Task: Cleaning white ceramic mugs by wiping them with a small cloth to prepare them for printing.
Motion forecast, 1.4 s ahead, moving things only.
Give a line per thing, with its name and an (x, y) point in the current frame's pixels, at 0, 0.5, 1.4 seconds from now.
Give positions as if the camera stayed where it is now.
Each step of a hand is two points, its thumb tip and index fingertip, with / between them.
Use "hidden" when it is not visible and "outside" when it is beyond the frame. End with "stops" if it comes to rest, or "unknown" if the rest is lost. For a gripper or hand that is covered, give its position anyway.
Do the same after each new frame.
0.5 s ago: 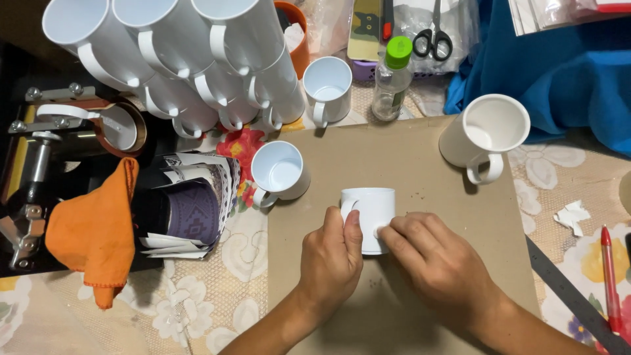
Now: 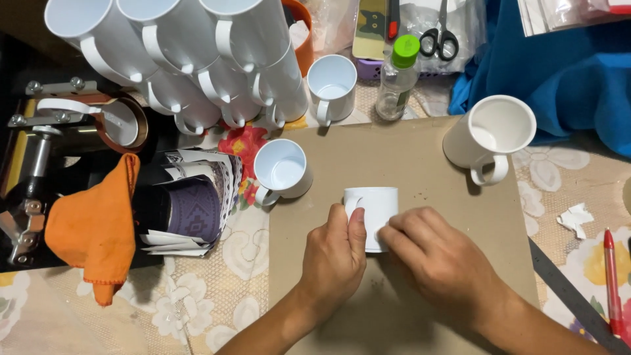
white ceramic mug: (373, 218) (374, 217) (292, 61)
left hand: (358, 217)/(347, 232) (358, 217)/(348, 231) (273, 129)/(266, 140)
right hand: (386, 246)/(383, 234) (387, 255)/(380, 245) (442, 226)/(443, 214)

